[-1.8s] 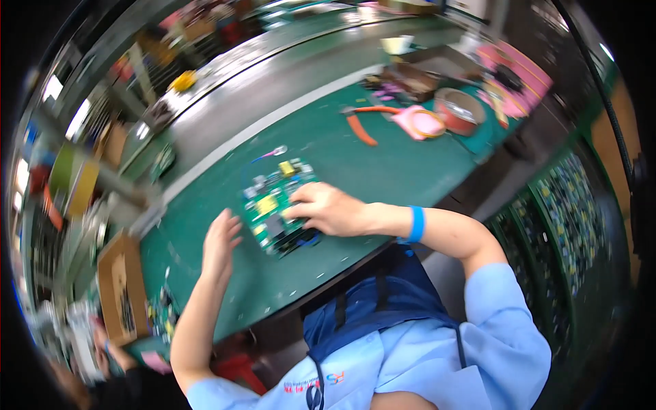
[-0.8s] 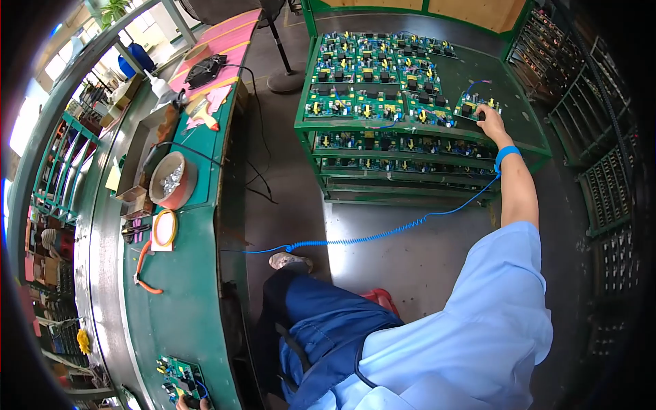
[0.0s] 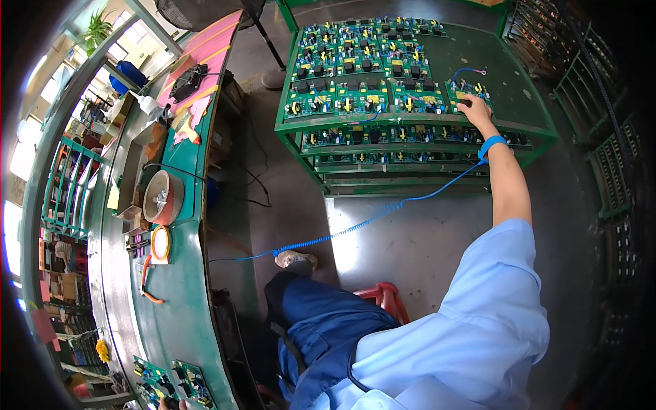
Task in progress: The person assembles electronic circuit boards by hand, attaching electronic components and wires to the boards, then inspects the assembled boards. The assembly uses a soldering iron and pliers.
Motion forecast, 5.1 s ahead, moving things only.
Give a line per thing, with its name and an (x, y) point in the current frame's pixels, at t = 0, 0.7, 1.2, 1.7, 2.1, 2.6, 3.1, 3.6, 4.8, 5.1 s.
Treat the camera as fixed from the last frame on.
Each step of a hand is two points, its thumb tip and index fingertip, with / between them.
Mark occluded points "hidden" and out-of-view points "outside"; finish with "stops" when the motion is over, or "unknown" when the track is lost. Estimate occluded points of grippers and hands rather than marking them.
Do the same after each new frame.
green circuit board with blue wire: (155, 382) (182, 284) (344, 62) (528, 110) (509, 105) (506, 105) (505, 104) (503, 103) (503, 104) (500, 86)
green circuit board with blue wire: (192, 384) (192, 384) (192, 384) (188, 379) (188, 378) (176, 377) (112, 314) (275, 75) (448, 77) (448, 77)
left hand: (182, 400)/(168, 398) (212, 317)/(185, 306) (210, 359)/(183, 346) (206, 394)/(187, 384) (204, 394)/(189, 385) (189, 395)/(176, 384) (121, 326)/(105, 317) (274, 96)/(264, 74) (411, 78)/(411, 66) (396, 83)/(395, 73)
right hand: (458, 105)/(465, 98) (249, 225)/(232, 215) (397, 69)/(386, 60) (549, 115)/(545, 115) (533, 104)/(531, 110) (495, 112)/(501, 104) (497, 113)/(500, 105) (502, 115)/(505, 111) (502, 122)/(506, 117) (500, 99)/(504, 91)

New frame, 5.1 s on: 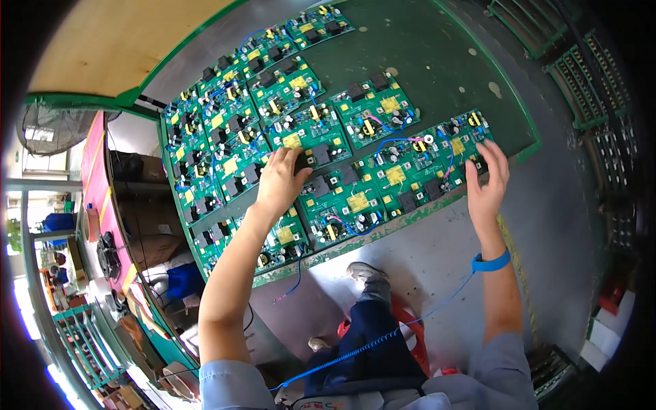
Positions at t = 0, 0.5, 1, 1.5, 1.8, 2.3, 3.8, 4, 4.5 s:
left hand: (304, 170)/(297, 152) (306, 183)/(299, 161) (309, 184)/(301, 161) (310, 177)/(303, 155) (287, 225)/(284, 213) outside outside outside outside
right hand: (464, 157)/(469, 145) (323, 99)/(320, 102) (303, 83)/(315, 86) (308, 86)/(309, 76) (250, 297)/(234, 271) outside outside outside outside

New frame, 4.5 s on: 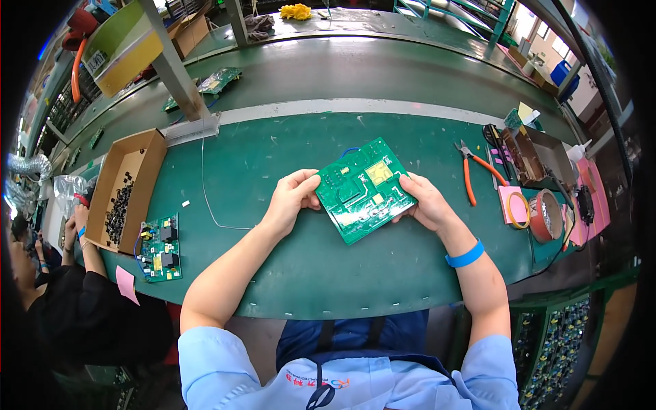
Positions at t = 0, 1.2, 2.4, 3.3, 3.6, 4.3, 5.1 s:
green circuit board with blue wire: (365, 191) (366, 179) (364, 183) (362, 176) (366, 183) (377, 193) (362, 259)
left hand: (317, 177)/(324, 177) (330, 187)/(314, 156) (329, 184)/(325, 165) (327, 183)/(321, 158) (324, 181)/(317, 160) (328, 205)/(324, 167) (286, 97)/(280, 96)
right hand: (403, 174)/(385, 179) (394, 178)/(376, 181) (405, 167)/(377, 180) (409, 164)/(378, 174) (405, 166)/(377, 177) (398, 174)/(372, 176) (370, 245)/(355, 228)

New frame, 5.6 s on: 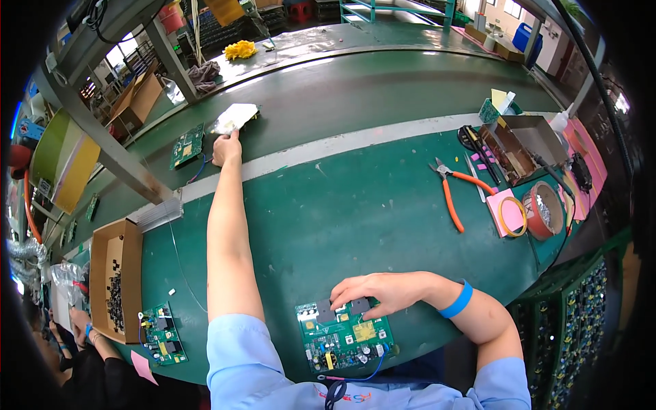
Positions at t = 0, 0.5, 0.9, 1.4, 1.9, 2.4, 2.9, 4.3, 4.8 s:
green circuit board with blue wire: (343, 333) (330, 337) (345, 337) stops
green circuit board with blue wire: (235, 119) (235, 158) outside (357, 333) (353, 237) (339, 324) (336, 322) (327, 321) (324, 318)
left hand: (233, 130)/(224, 137) (215, 135)/(221, 132) (237, 216)/(252, 207) (286, 243)/(288, 231) (283, 245)/(282, 236) (290, 245)/(299, 227) (292, 246)/(306, 233) (297, 241)/(307, 234) (296, 242)/(309, 235)
right hand: (368, 321)/(335, 310) (364, 299)/(333, 288) (370, 235)/(357, 221) (380, 210)/(363, 195) (389, 198)/(374, 183) (373, 225)/(360, 206) (376, 217)/(363, 201) (376, 215)/(357, 209) (377, 212)/(357, 208)

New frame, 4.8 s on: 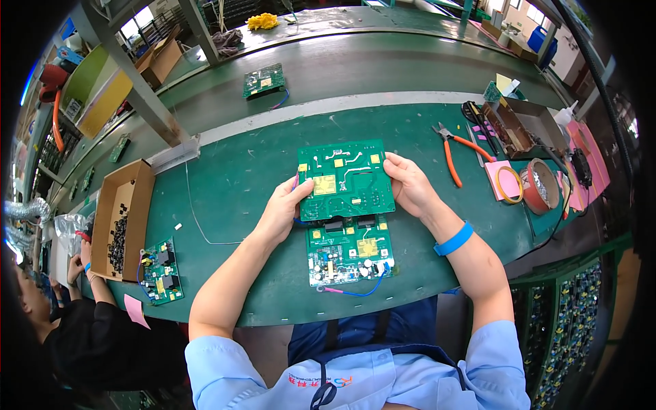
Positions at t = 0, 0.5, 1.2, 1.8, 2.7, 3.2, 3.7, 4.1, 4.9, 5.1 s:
green circuit board with blue wire: (345, 179) (347, 181) (345, 179) (364, 200) (348, 188) (348, 192) (345, 190) (342, 198) (352, 213) (351, 213)
left hand: (312, 178)/(323, 177) (313, 178)/(325, 177) (310, 177)/(322, 177) (320, 210)/(335, 198) (301, 175)/(293, 156) (302, 176)/(304, 166) (297, 176)/(299, 161) (298, 197)/(293, 173) (318, 275)/(335, 229) (322, 278)/(332, 230)
right hand: (387, 159)/(369, 156) (386, 159)/(370, 159) (386, 159)/(370, 154) (393, 151)/(369, 155) (387, 162)/(377, 143) (387, 170)/(372, 146) (389, 171)/(372, 145) (379, 175)/(365, 153) (379, 175)/(361, 161) (381, 173)/(362, 159)

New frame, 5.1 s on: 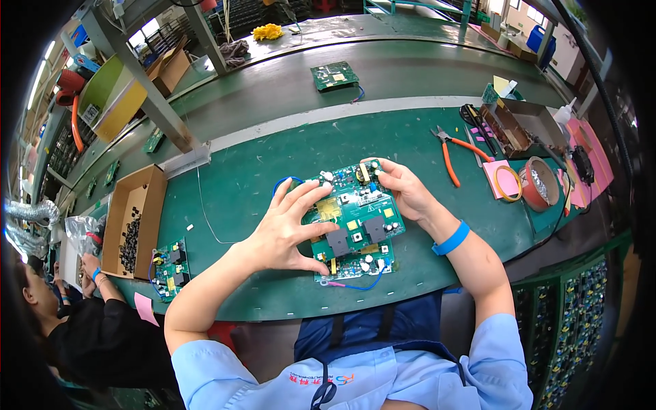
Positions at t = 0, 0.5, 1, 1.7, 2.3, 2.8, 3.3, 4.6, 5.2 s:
green circuit board with blue wire: (353, 211) (353, 212) (342, 202) (348, 217) (354, 244) stops
green circuit board with blue wire: (334, 76) (334, 76) (334, 76) (334, 76) (334, 76) (334, 76) (405, 44) (355, 145) (371, 135)
left hand: (326, 274)/(335, 228) (328, 272)/(327, 231) (268, 215)/(258, 214) (324, 260)/(330, 228) (341, 191)/(342, 169) (352, 82)/(348, 87) (327, 79)/(327, 74) (318, 161)/(328, 160) (307, 156)/(316, 181)
right hand: (380, 174)/(363, 163) (384, 175)/(365, 162) (372, 181)/(367, 166) (374, 190)/(367, 180) (375, 177)/(374, 172) (366, 198)/(366, 190) (367, 195)/(364, 185) (391, 149)/(380, 146) (402, 142)/(392, 138)

